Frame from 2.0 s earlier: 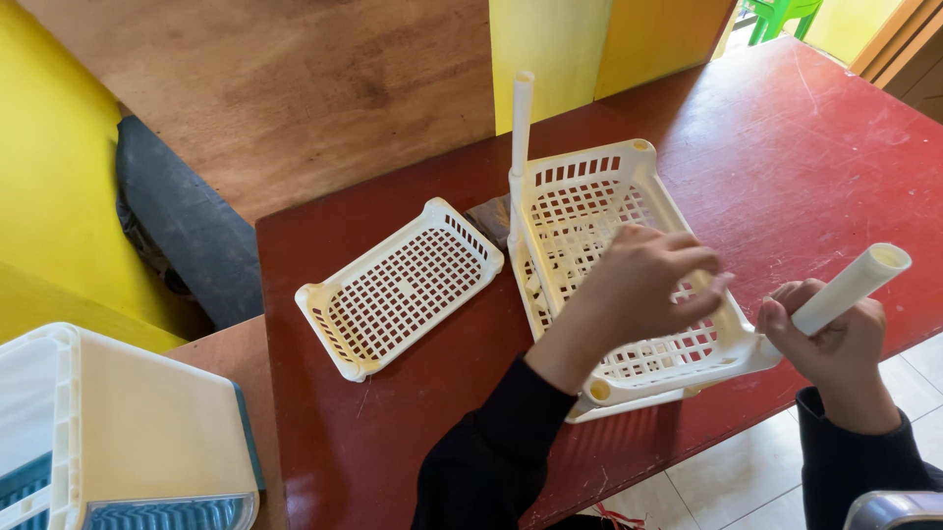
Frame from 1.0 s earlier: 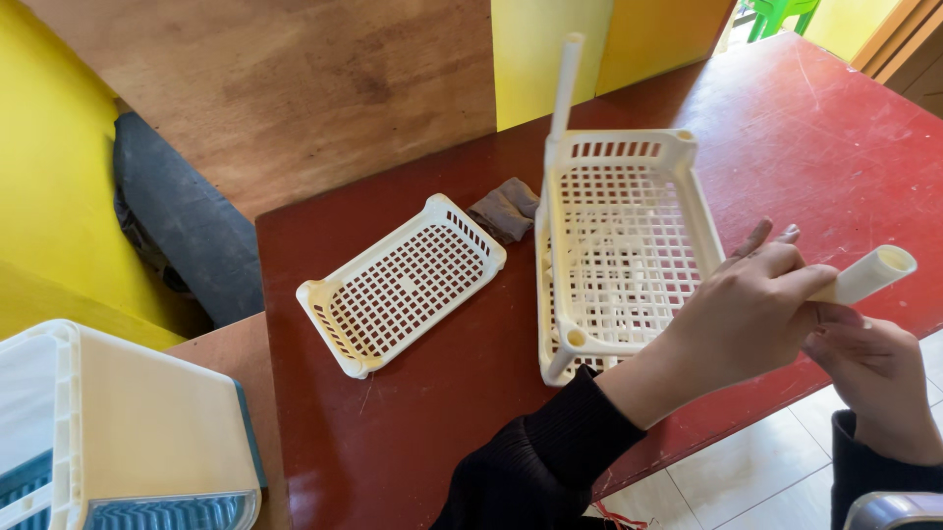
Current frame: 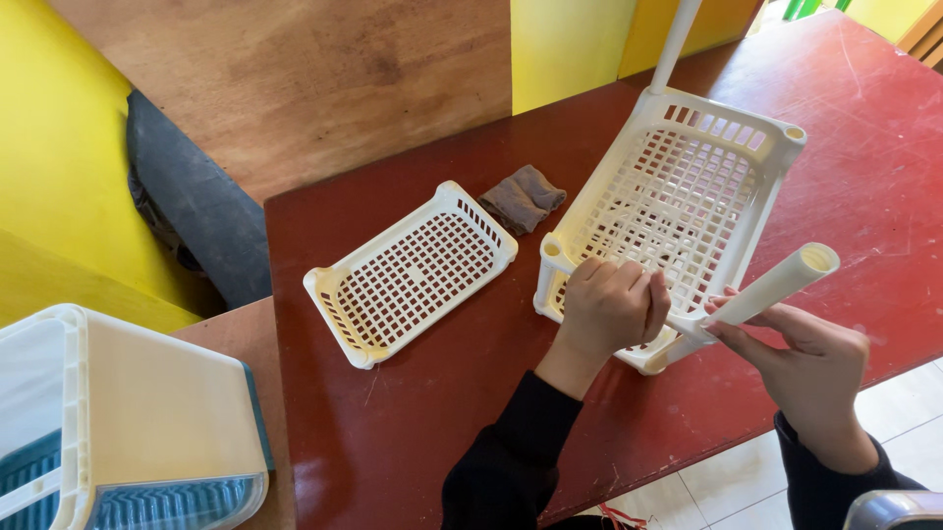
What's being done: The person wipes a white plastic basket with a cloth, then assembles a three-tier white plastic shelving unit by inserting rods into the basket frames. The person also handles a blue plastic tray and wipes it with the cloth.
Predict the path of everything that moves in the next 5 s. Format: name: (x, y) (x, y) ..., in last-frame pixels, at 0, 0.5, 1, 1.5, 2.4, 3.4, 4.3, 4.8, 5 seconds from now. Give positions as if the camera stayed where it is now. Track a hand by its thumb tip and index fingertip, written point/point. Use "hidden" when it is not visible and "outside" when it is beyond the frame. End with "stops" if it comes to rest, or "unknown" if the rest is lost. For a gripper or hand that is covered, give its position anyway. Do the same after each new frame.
white plastic rod: (769, 290) (770, 294) (762, 291) (752, 301) (748, 299) (763, 303) stops
white plastic rod: hidden hidden hidden hidden hidden hidden (524, 285) (593, 211) (574, 207)
left hand: (660, 273)/(638, 301) (661, 270)/(640, 296) (659, 267)/(638, 296) (659, 269)/(641, 293) (652, 265)/(634, 290) (622, 318)/(610, 313) (502, 301)/(507, 285) (578, 241)/(573, 216) (572, 239)/(570, 217)

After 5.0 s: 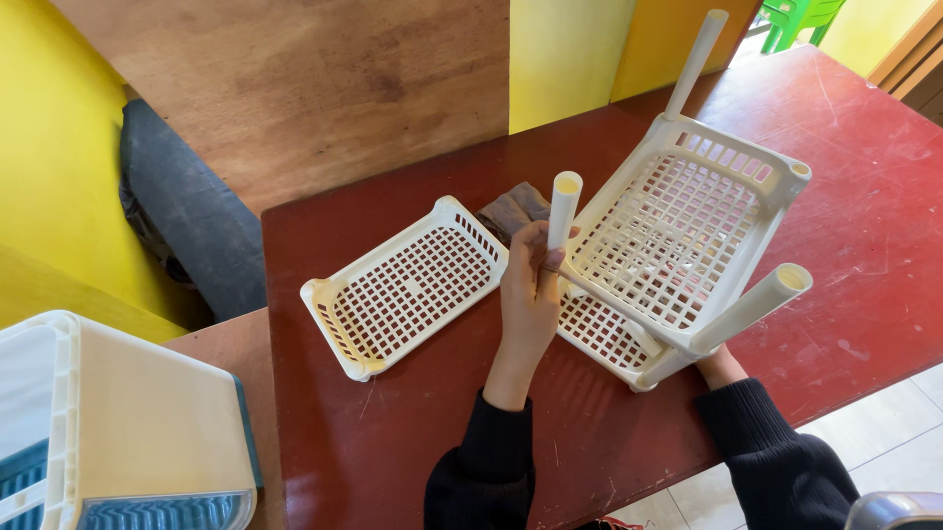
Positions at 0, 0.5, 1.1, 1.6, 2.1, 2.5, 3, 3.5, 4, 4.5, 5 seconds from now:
white plastic rod: (561, 216) (585, 212) (582, 194) (560, 199) (569, 200) (554, 201) (550, 210) (552, 210) (542, 212) (506, 118) (506, 118)
left hand: (560, 248)/(557, 226) (558, 248)/(557, 216) (556, 243)/(561, 209) (553, 237)/(561, 208) (585, 203)/(582, 224) (574, 202)/(576, 218) (588, 198)/(570, 234) (580, 193)/(580, 213) (571, 216)/(555, 234) (690, 352)/(644, 298) (564, 286)/(522, 231)

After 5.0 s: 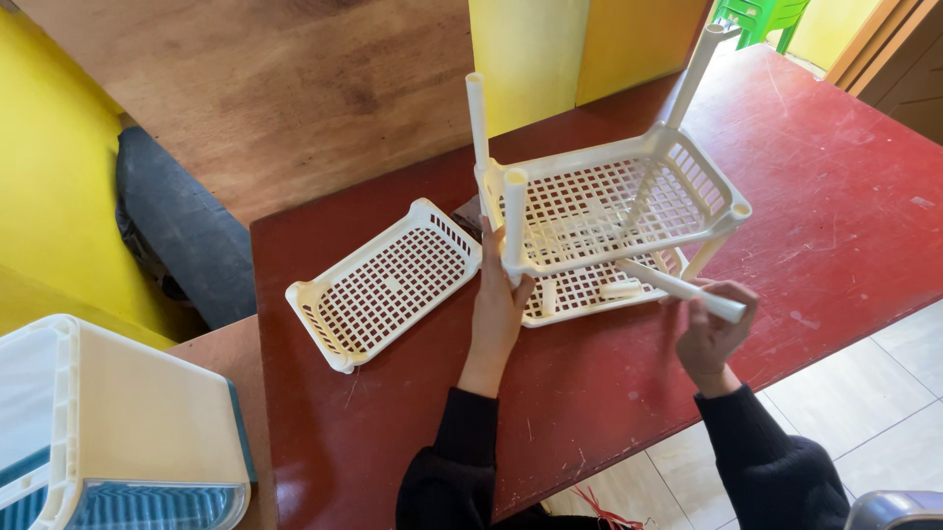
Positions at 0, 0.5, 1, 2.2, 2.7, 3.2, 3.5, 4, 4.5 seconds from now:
white plastic tiered shelving unit: (607, 221) (589, 234) (587, 237) (590, 234) (591, 232) (587, 232) (590, 235) stops
white plastic rod: (682, 289) (809, 236) (791, 209) (773, 203) (789, 206) (775, 204) (787, 211) (775, 211) (766, 215)
left hand: (530, 275)/(487, 225) (498, 268)/(468, 230) (496, 269)/(468, 233) (493, 273)/(465, 236) stops
right hand: (699, 296)/(717, 288) (852, 226)/(865, 220) (796, 183)/(817, 168) (764, 173)/(757, 200) (794, 172)/(778, 198) (754, 205)/(737, 221) (761, 198)/(744, 229) (756, 223)/(751, 197) (752, 241)/(761, 199)

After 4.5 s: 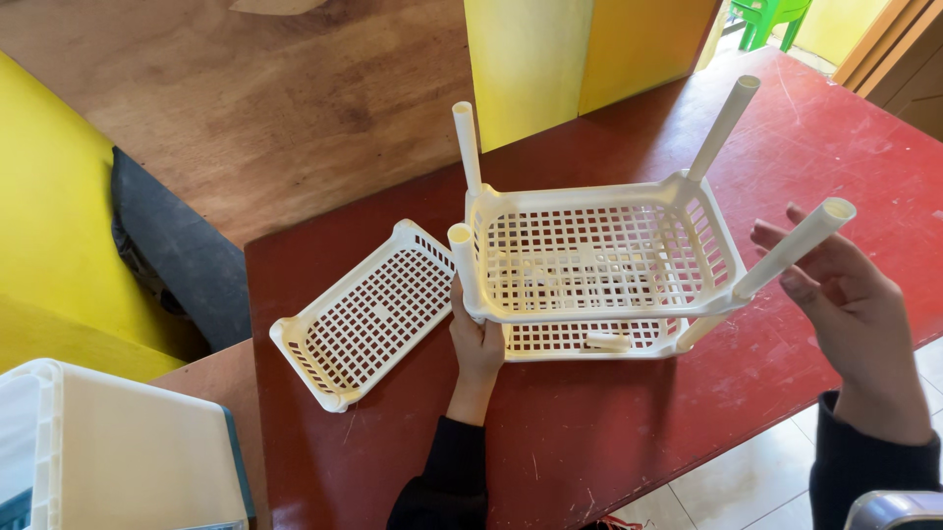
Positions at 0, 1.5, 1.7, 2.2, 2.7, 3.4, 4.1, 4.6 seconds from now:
white plastic rod: (793, 250) (795, 237) (794, 237) (805, 232) (788, 227) stops
left hand: (490, 301)/(464, 266) (496, 305)/(464, 271) (495, 304)/(462, 271) (499, 305)/(466, 271) (497, 307)/(465, 272) (512, 315)/(463, 265) (398, 361)/(398, 338) (401, 360)/(396, 345)
right hand: (776, 277)/(786, 231) (774, 257)/(770, 235) (771, 256)/(782, 232) (768, 257)/(779, 229) (756, 256)/(783, 218) (740, 264)/(813, 237) (586, 318)/(595, 307) (607, 300)/(593, 301)

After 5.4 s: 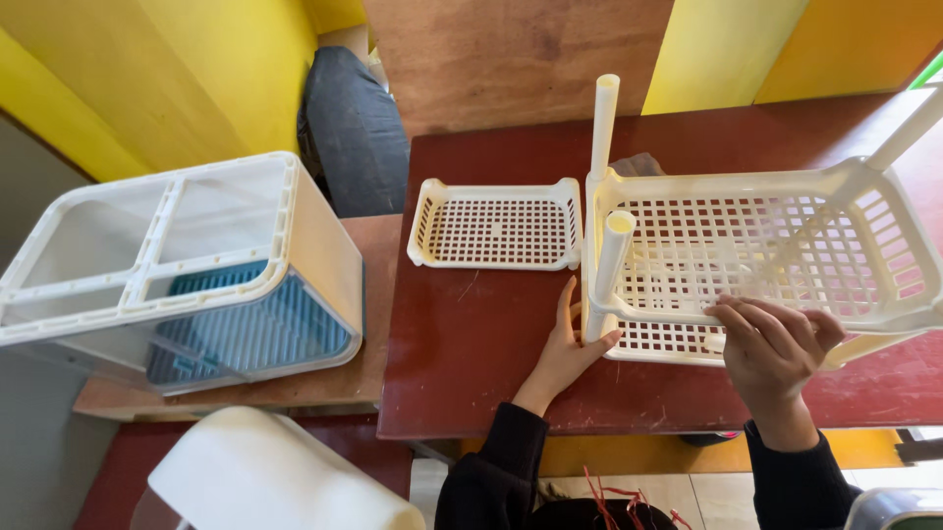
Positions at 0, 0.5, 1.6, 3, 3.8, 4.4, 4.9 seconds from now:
white plastic tiered shelving unit: (744, 262) (663, 342) (540, 369) (495, 299) (476, 309) (474, 345) (499, 359)
white plastic lattice basket: (495, 227) (495, 227) (495, 227) (479, 193) (586, 205) (631, 191) (740, 165)
left hand: (615, 334)/(573, 279) (544, 419)/(504, 369) (457, 476)/(414, 436) (396, 382)/(384, 367) (395, 378)/(378, 364) (404, 395)/(332, 398) (424, 400)/(352, 402)
right hand: (729, 309)/(715, 313) (670, 408)/(648, 403) (629, 390)/(634, 375) (565, 260)/(563, 247) (657, 262)/(646, 256) (701, 267)/(697, 261) (783, 265)/(783, 260)

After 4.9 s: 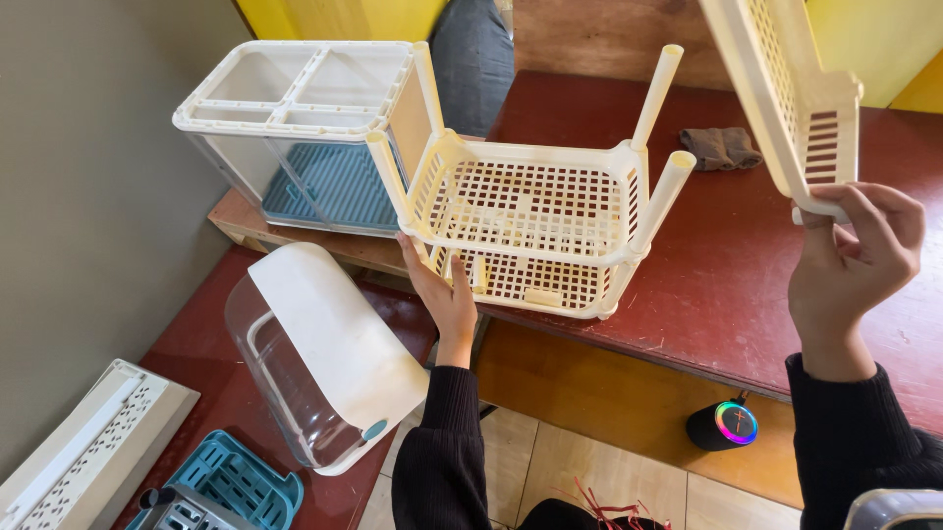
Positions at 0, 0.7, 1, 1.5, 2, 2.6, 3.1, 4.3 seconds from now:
white plastic tiered shelving unit: (526, 221) (515, 204) (519, 206) (523, 212) (523, 208) (520, 191) (522, 197) (536, 206)
white plastic lattice basket: (788, 88) (580, 74) (554, 95) (572, 112) (579, 94) (570, 65) (561, 76) (567, 83)
white plastic rod: (390, 177) (390, 177) (388, 148) (397, 139) (407, 154) (409, 143) (410, 143) hidden
left hand: (456, 257)/(401, 236) (352, 152)/(319, 114) (377, 117)/(382, 91) (443, 163)/(390, 89) (442, 147)/(402, 87) (394, 87)/(392, 48) (393, 98)/(394, 60) (415, 103)/(400, 65)
right hand: (809, 205)/(809, 197) (708, 138)/(711, 124) (695, 110)/(696, 87) (677, 114)/(717, 99) (741, 99)/(740, 85) (698, 103)/(718, 113) (698, 114)/(719, 126) (675, 164)/(727, 129)

